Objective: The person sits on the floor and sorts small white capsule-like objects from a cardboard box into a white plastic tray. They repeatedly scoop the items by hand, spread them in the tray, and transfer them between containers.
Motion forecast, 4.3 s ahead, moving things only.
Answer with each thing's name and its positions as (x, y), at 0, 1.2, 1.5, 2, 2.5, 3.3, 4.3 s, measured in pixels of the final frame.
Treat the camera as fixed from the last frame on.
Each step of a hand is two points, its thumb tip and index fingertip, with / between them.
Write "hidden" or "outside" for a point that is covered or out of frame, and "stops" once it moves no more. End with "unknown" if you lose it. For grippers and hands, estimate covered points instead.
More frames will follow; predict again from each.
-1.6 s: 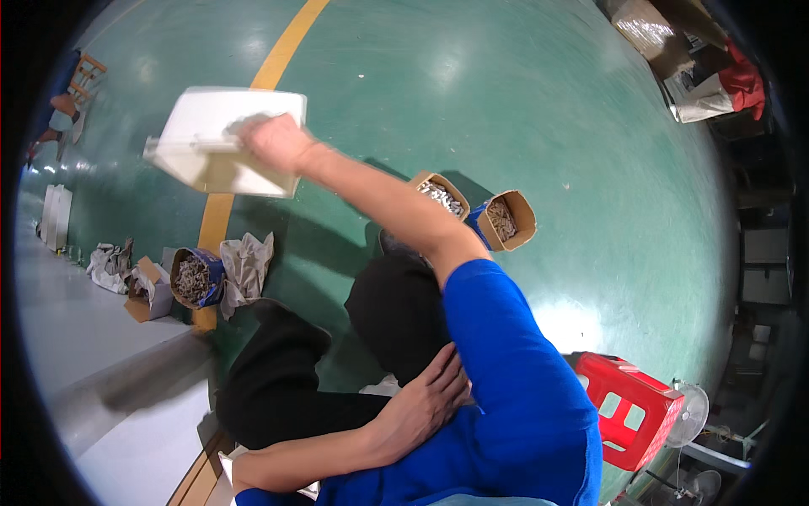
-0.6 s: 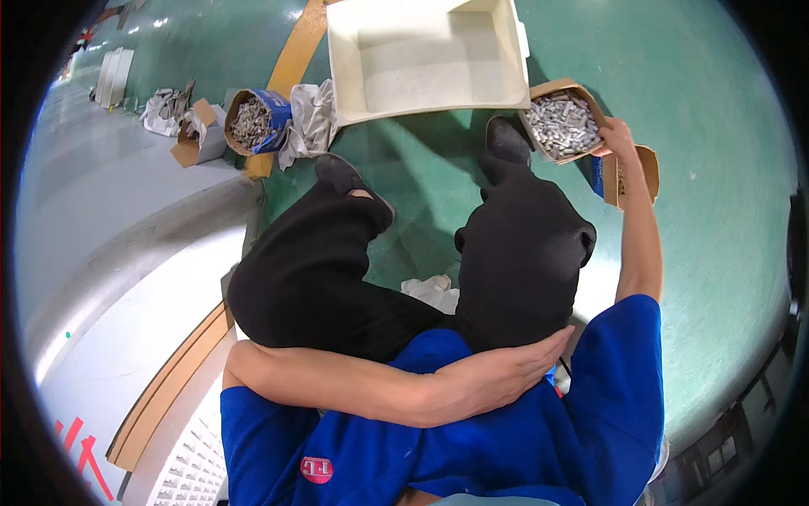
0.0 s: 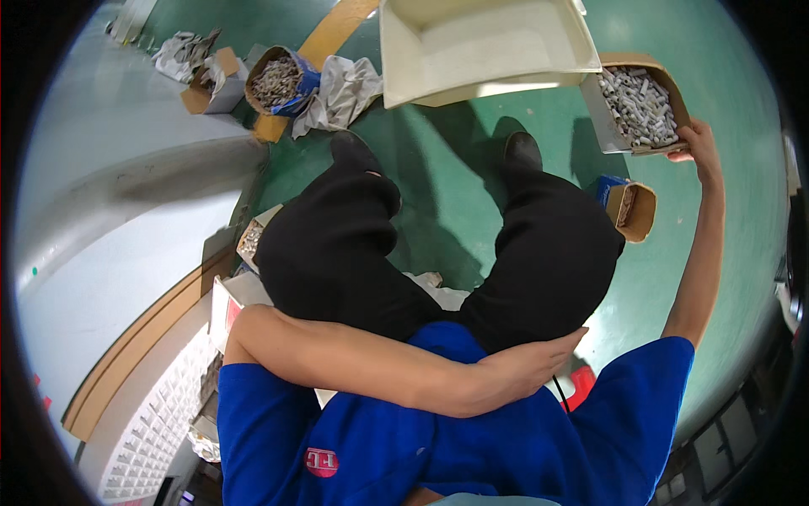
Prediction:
cream plastic tray: (487, 44) (447, 29) (439, 31) (443, 72) stops
cardboard box of white capsules: (635, 106) (590, 115) (590, 120) (605, 91) (448, 46) (485, 38) outside
left hand: (523, 371)/(556, 353) (496, 113)/(494, 104) (467, 81)/(462, 66) (544, 236)/(548, 195) (563, 361)/(582, 330) (547, 357)/(573, 325) outside
right hand: (680, 132)/(672, 128) (638, 140)/(627, 136) (639, 143)/(628, 140) (666, 98)/(649, 92) (497, 7)/(499, 10) (565, 23)/(547, 16) outside

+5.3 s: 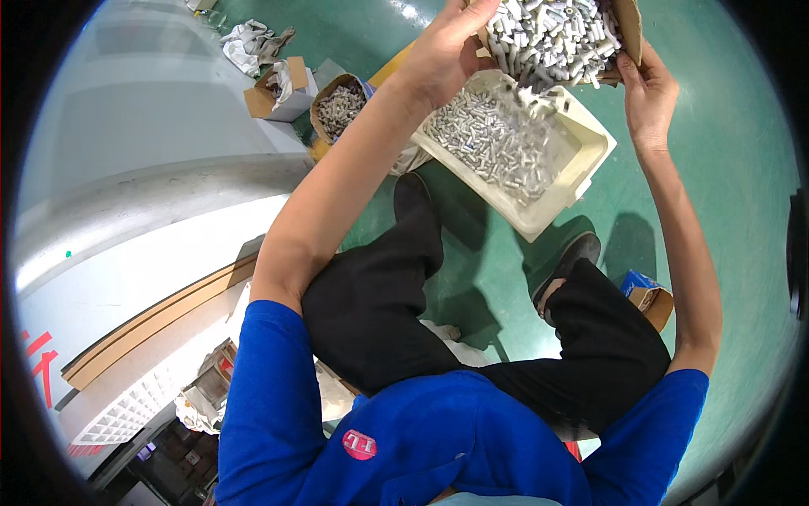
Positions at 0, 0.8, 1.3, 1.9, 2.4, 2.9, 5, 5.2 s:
cardboard box of white capsules: (556, 35) (543, 33) (556, 38) (561, 38) (564, 99) (657, 160) (652, 243) (647, 242)
left hand: outside outside outside/(518, 3) (483, 5)/(506, 9) (520, 20)/(518, 52) (528, 46)/(529, 48) (689, 257)/(693, 252) (686, 257)/(684, 251)
right hand: (623, 54)/(622, 36) (637, 47)/outside (656, 41)/(641, 0) (644, 52)/(645, 26) (631, 114)/(625, 118) (658, 213)/(661, 200) (654, 289)/(665, 274) (652, 290)/(664, 275)

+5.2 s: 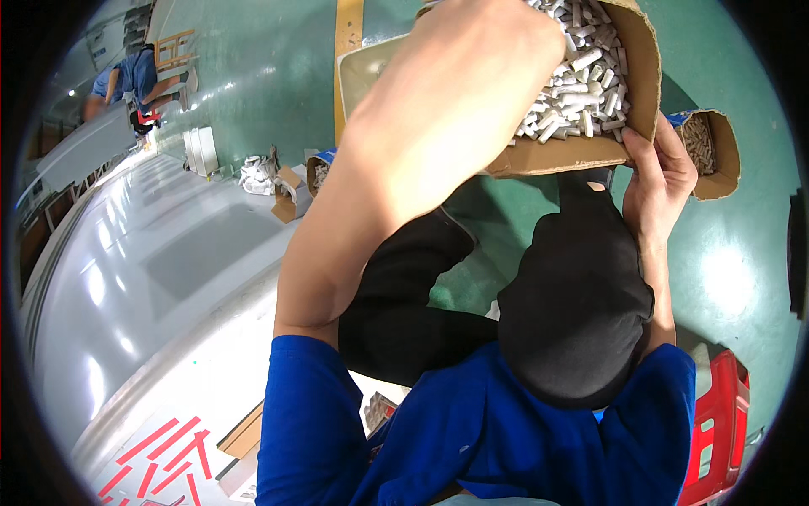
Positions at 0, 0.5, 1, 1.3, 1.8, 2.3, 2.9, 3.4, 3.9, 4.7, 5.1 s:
cardboard box of white capsules: (575, 82) (556, 92) (540, 104) (540, 98) (610, 50) (582, 57) stops
left hand: (525, 64)/(523, 59) (509, 123)/(513, 106) (449, 118)/(482, 99) (419, 130)/(449, 104) (480, 365)/(488, 331) (466, 394)/(479, 354) (408, 338)/(415, 288) (383, 361)/(404, 311) (403, 376)/(413, 331) (413, 374)/(421, 333) (417, 375)/(423, 333)
right hand: (631, 133)/(636, 99) (626, 137)/(630, 101) (621, 143)/(625, 105) (628, 138)/(632, 103) (673, 91)/(670, 77) (615, 20)/outside (451, 149)/(433, 146) (517, 185)/(509, 183) (501, 156)/(495, 153) (478, 165)/(470, 161) (491, 150)/(486, 140)

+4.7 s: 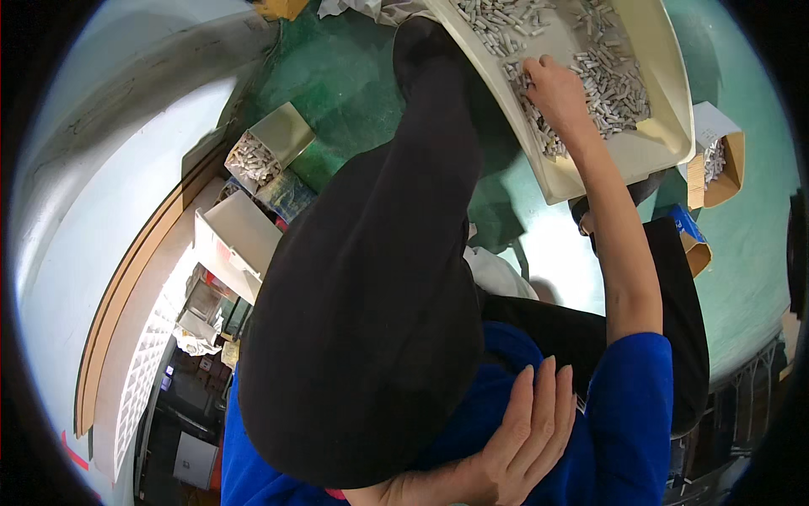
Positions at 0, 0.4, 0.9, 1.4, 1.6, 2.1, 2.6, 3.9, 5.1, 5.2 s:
handful of white capsules: hidden hidden (558, 92) (565, 93) (566, 92) (568, 87) hidden (621, 79) hidden hidden
left hand: (545, 446)/(573, 397) (545, 444)/(571, 395) (545, 449)/(574, 398) (545, 450)/(573, 398) (542, 449)/(565, 399) (546, 446)/(570, 395) (537, 452)/(559, 394) (541, 447)/(564, 386) (545, 445)/(570, 378) (539, 449)/(563, 380)
right hand: (537, 79)/(533, 67) (578, 91)/(581, 78) (551, 93)/(552, 77) (596, 76)/(550, 64) (608, 76)/(552, 58) (587, 76)/(555, 57) (600, 63)/(605, 54) (622, 60)/(612, 61) (556, 82)/(552, 83) (529, 78)/(530, 71)

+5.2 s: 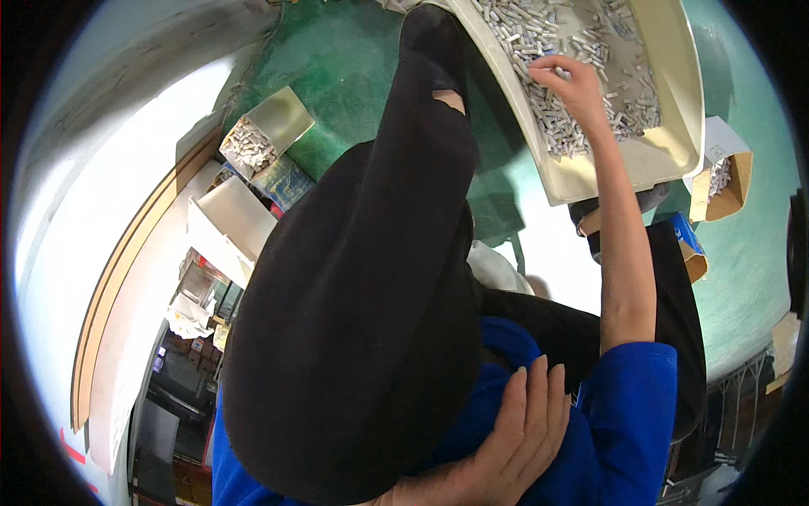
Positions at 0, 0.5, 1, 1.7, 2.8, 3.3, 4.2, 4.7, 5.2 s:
left hand: (529, 455)/(557, 392) (521, 456)/(553, 406) (523, 452)/(553, 403) (524, 455)/(552, 399) (558, 449)/(588, 387) (571, 444)/(596, 391) outside unknown
right hand: (538, 74)/(540, 68) (554, 76)/(549, 73) (524, 47)/(530, 40) (526, 49)/(538, 40) outside outside unknown

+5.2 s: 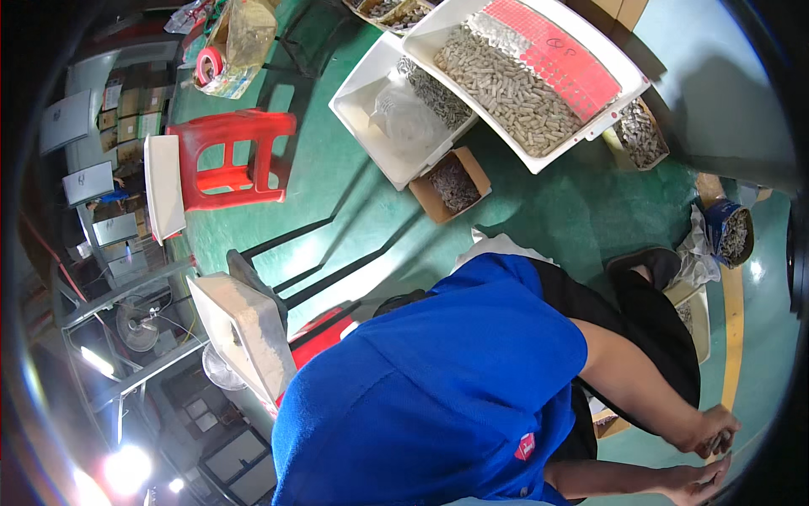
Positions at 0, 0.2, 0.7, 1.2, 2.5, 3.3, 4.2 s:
white sieve tray with red perforated bottom: (525, 76) (525, 76) (525, 76) (521, 86) (492, 102) stops
handful of white capsules: (720, 441) (717, 359) (521, 186) (471, 121) hidden hidden hidden
left hand: (740, 422)/(723, 441) (746, 337)/(726, 353) (547, 182)/(545, 189) (479, 93)/(477, 104) (447, 147)/(448, 160) (449, 153)/(449, 159) (457, 152)/(460, 151)

